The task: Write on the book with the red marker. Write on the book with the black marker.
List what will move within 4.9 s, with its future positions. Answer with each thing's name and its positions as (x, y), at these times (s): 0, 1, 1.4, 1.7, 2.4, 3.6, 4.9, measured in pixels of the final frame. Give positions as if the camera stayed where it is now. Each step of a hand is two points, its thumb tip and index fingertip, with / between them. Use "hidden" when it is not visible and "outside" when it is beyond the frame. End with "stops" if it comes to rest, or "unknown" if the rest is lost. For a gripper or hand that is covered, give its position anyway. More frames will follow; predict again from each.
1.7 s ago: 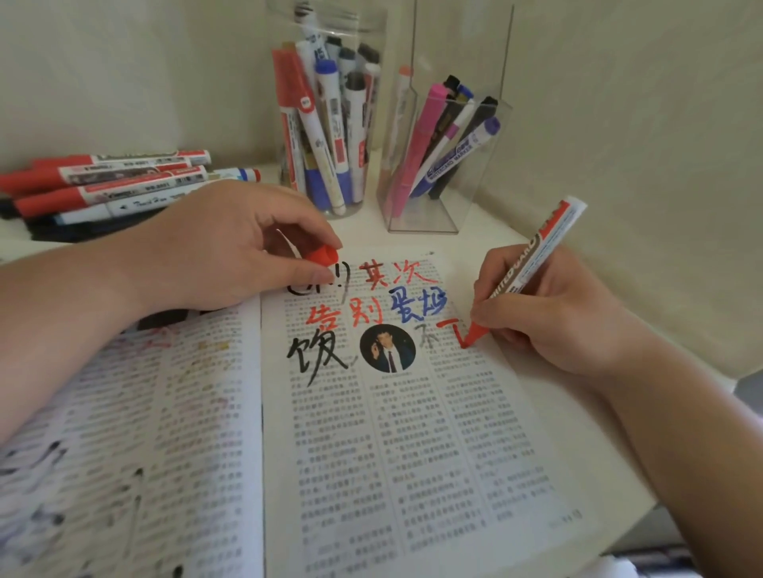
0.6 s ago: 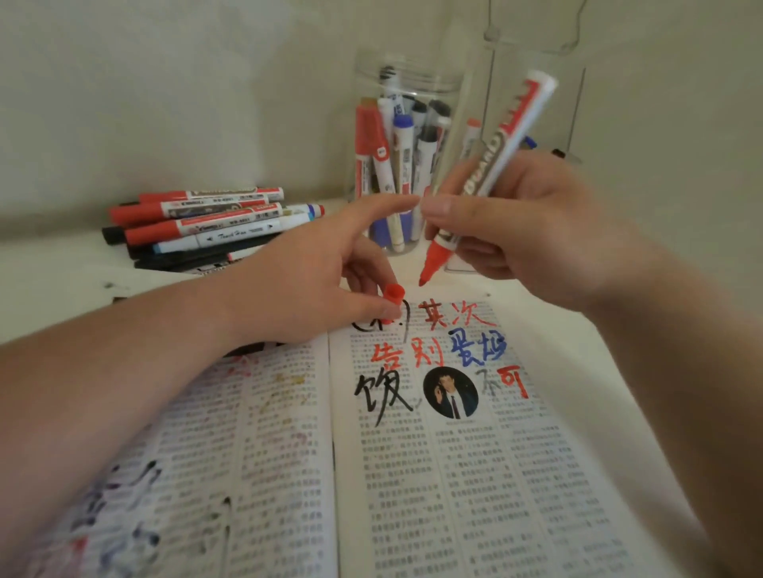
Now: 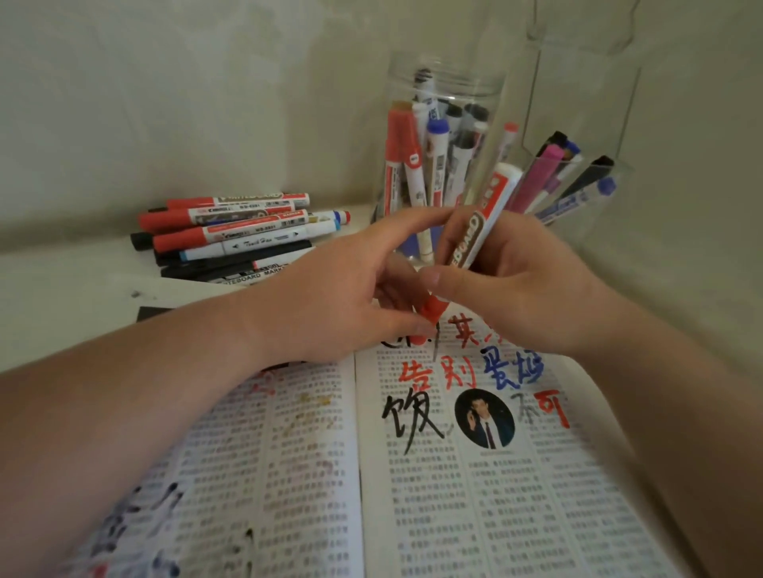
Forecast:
red and white whiteboard marker: (472, 238) (444, 259) (573, 32) (478, 22) hidden hidden hidden
red marker cap: (423, 327) (423, 327) (472, 137) (453, 96) hidden hidden hidden
black marker with white lettering: (577, 189) (577, 189) (577, 189) (577, 189) (577, 189) (454, 220) (610, 206)
left hand: (437, 332)/(460, 209) (436, 328)/(462, 202) (444, 286)/(449, 174) (429, 291)/(449, 211) (427, 292)/(450, 230) (427, 264)/(437, 255) (383, 276)/(420, 254)
right hand: (423, 270)/(441, 273) (438, 243)/(460, 181) (555, 30)/outside outside (585, 134)/(583, 144) (519, 150)/(541, 142) (540, 168)/(584, 221)

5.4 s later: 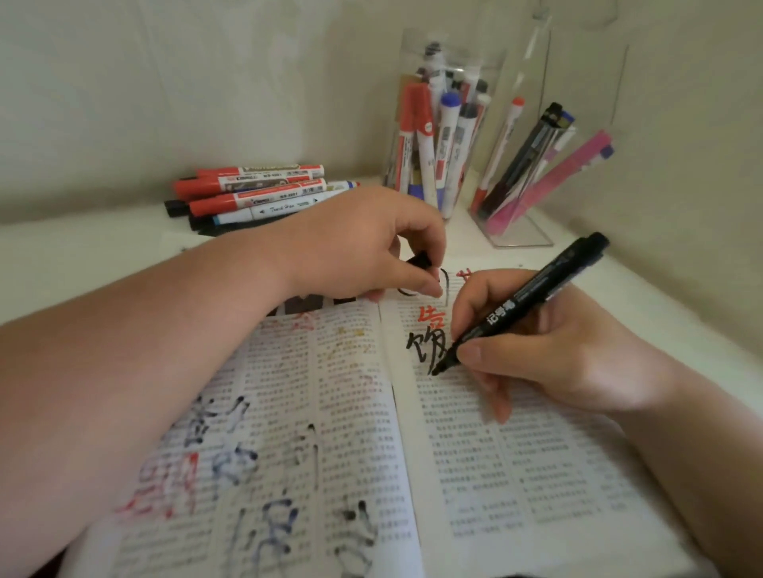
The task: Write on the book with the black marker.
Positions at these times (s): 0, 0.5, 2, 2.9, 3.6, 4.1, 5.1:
black marker with white lettering: (522, 301) (507, 320) (512, 339) (523, 315) (519, 327) (493, 151) (456, 216)
black marker cap: (418, 262) hidden (421, 265) (428, 280) (429, 282) (430, 280) (435, 284)
left hand: (440, 290)/(438, 265) (439, 289)/(452, 289) (439, 271)/(443, 272) (457, 290)/(439, 270) (433, 298)/(445, 270) (439, 297)/(456, 223) (444, 291)/(459, 211)
right hand: (455, 359)/(456, 350) (441, 368)/(445, 356) (454, 396)/(456, 392) (459, 369)/(465, 364) (465, 384)/(472, 378) (456, 191)/(465, 212) (427, 257)/(439, 256)

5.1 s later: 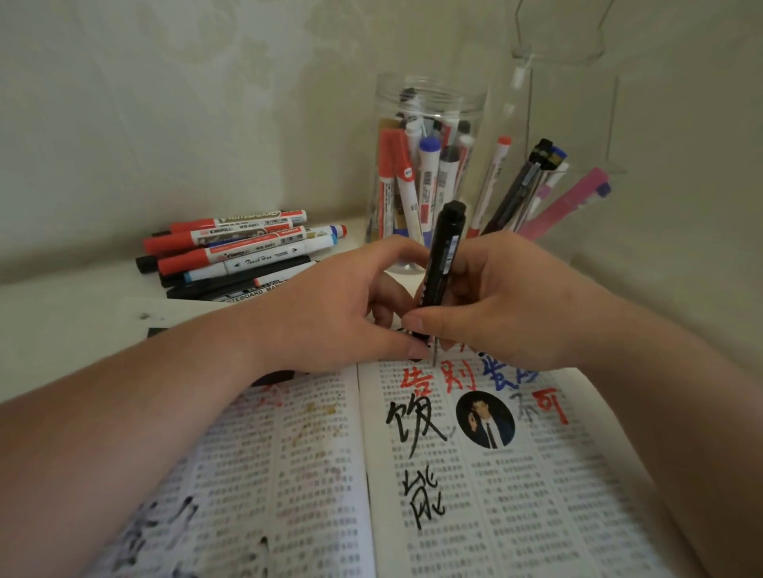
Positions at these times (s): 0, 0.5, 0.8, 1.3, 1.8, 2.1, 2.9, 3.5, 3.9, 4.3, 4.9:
black marker with white lettering: (438, 269) (430, 276) (441, 275) (431, 250) outside (430, 105) hidden hidden hidden hidden hidden
black marker cap: (418, 344) (419, 349) (416, 338) (414, 308) (473, 3) hidden hidden hidden hidden hidden hidden
black marker with gold band: (516, 191) (516, 191) (516, 191) (516, 191) (516, 191) (516, 191) (523, 179) (576, 102) (499, 190) (473, 251) (556, 250)
black marker cap: hidden hidden hidden hidden hidden hidden (491, 235) (521, 188) (417, 247) (401, 286) (392, 271)
left hand: (428, 353)/(442, 262) (428, 350)/(442, 271) (429, 341)/(424, 317) (420, 309)/(428, 303) (406, 251)/(415, 228) (403, 272)/(408, 279) (419, 279)/(374, 304) (416, 287)/(379, 308) (432, 258)/(431, 220) (427, 288)/(432, 285) (398, 284)/(429, 267)
right hand: (406, 318)/(418, 319) (403, 316)/(411, 312) (402, 312)/(428, 307) (440, 224)/(454, 150) outside (439, 49)/(441, 67) (550, 153)/(558, 161) (599, 50)/(603, 39) (535, 120)/(579, 151) (435, 260)/(443, 260) (504, 230)/(529, 239)

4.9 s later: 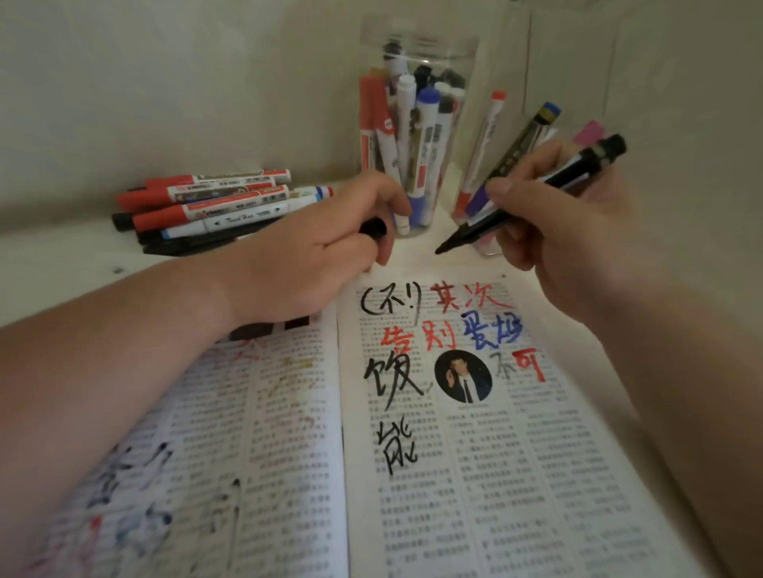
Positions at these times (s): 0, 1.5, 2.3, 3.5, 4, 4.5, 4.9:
black marker with gold band: (533, 193) (528, 354) (539, 334) (537, 345) (591, 289) (580, 218) (458, 225)
black marker cap: (373, 228) (398, 324) (403, 311) (416, 306) (436, 322) (424, 297) (416, 300)
left hand: (379, 241)/(412, 225) (411, 355)/(417, 316) (426, 325)/(439, 307) (429, 314)/(452, 278) (445, 369)/(483, 313) (432, 319)/(445, 298) (430, 321)/(426, 302)
right hand: (488, 185)/(514, 194) (459, 416)/(463, 409) (456, 385)/(485, 390) (490, 409)/(504, 406) (510, 325)/(522, 324) (509, 249)/(510, 252) (405, 257)/(426, 258)

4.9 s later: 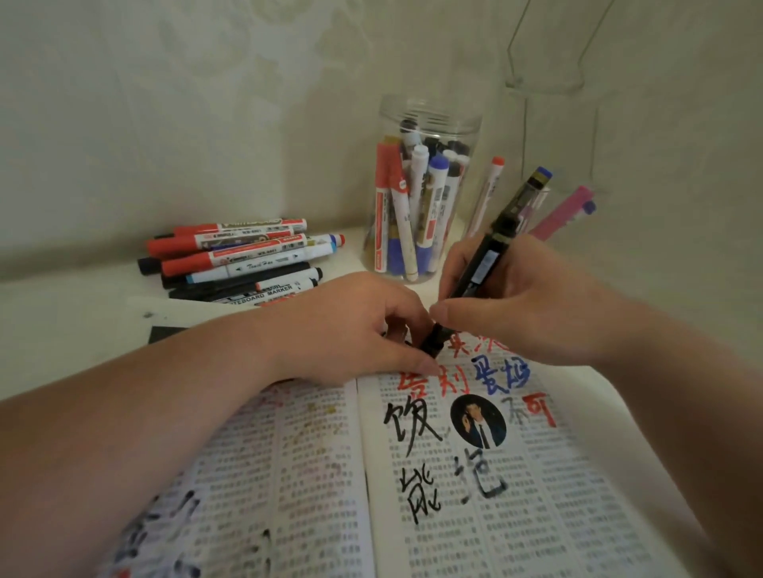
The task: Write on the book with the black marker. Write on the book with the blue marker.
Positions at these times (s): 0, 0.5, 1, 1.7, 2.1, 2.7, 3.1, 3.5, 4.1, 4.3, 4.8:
black marker with gold band: (472, 278) (433, 294) (445, 231) (444, 136) (462, 152) (458, 188) stops
black marker cap: (430, 346) (419, 361) (420, 284) hidden hidden hidden hidden hidden hidden hidden hidden
blue marker with black and gold barrel: (521, 205) (521, 205) (521, 205) (521, 205) (521, 205) (521, 205) (510, 214) (522, 174) (454, 253) (462, 275) (480, 262)
blue marker cap: (482, 249) (482, 249) (482, 249) (482, 249) (482, 249) (482, 249) (482, 249) (497, 215) (387, 279) (391, 294) (392, 293)
left hand: (445, 366)/(439, 347) (441, 354)/(423, 348) (439, 293)/(429, 299) (411, 261)/(416, 245) (411, 280)/(418, 263) (415, 287)/(421, 270) (416, 291)/(425, 273) (414, 292)/(422, 276) (405, 292)/(425, 290) (430, 302)/(445, 291) (464, 295)/(471, 286)
right hand: (424, 306)/(442, 307) (403, 322)/(412, 316) (433, 224)/(474, 123) (444, 49)/(443, 68) (487, 73)/(478, 81) (564, 54)/(567, 91) (550, 175)/(553, 180) (524, 144)/(566, 145) (494, 224)/(512, 238) (461, 261)/(469, 265) (446, 265)/(446, 266)

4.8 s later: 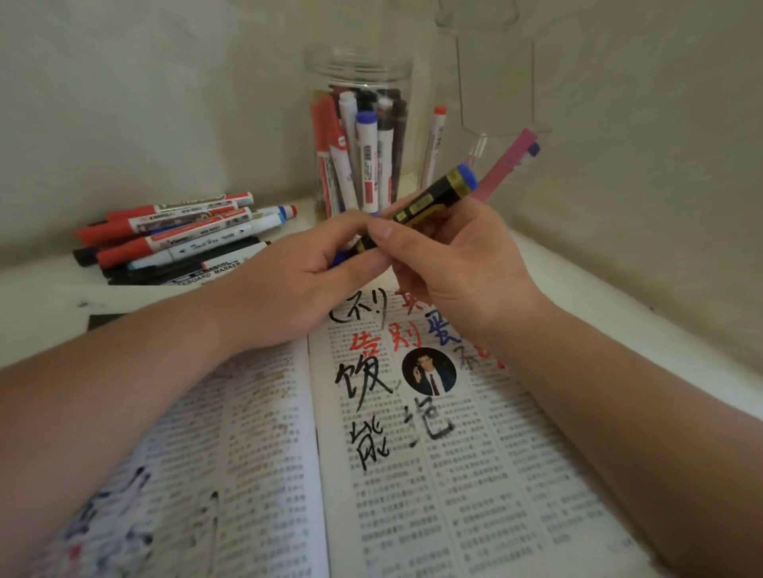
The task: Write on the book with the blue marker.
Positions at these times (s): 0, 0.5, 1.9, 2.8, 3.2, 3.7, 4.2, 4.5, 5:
blue marker with black and gold barrel: (412, 213) (529, 318) (550, 319) (425, 147) (405, 210) (383, 231) (370, 225) (380, 166) outside
blue marker cap: (341, 257) (379, 291) (400, 329) (367, 293) (371, 296) (367, 300) (364, 294) (357, 244) hidden
left hand: (398, 248)/(408, 239) (389, 321)/(397, 279) (413, 335)/(415, 312) (386, 305)/(385, 219) (380, 305)/(379, 178) (376, 301)/(383, 186) (376, 291)/(376, 231) (373, 252)/(358, 234) (346, 222)/(340, 206)
right hand: (380, 220)/(383, 222) (489, 402)/(467, 356) (491, 353)/(501, 359) (387, 198)/(404, 209) (362, 250)/(389, 257) (363, 206)/(363, 213) (346, 225)/(359, 201) (363, 176)/(388, 67) outside

